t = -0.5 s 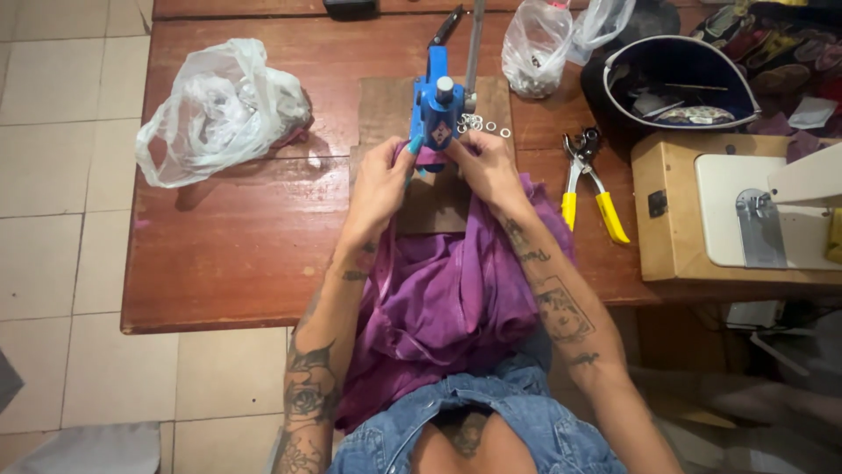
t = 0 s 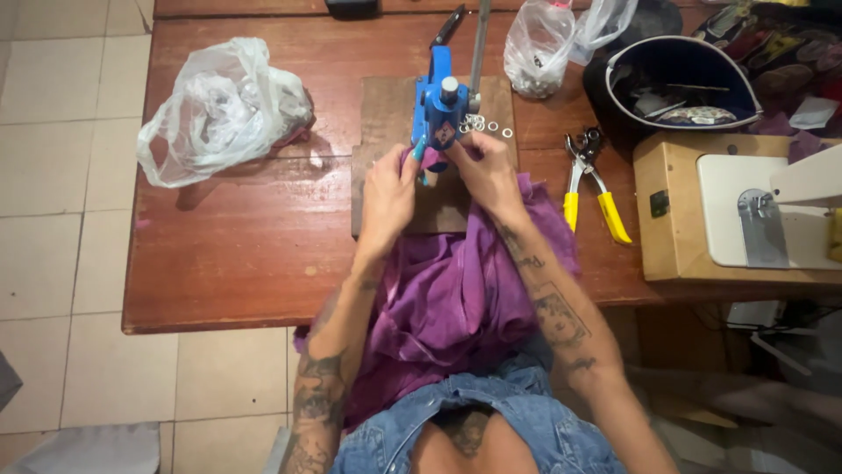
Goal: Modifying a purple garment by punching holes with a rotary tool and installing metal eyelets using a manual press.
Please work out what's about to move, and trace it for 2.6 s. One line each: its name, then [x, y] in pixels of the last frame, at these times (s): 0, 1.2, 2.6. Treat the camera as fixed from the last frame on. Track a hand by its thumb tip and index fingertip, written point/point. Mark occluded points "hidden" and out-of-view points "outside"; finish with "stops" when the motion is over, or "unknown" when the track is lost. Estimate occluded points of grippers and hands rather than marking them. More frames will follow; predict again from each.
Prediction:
left hand: [414, 152]/[414, 172] [445, 145]/[454, 134] [451, 157]/[457, 144]
right hand: [443, 140]/[448, 152] [457, 145]/[457, 141] [519, 124]/[527, 134]

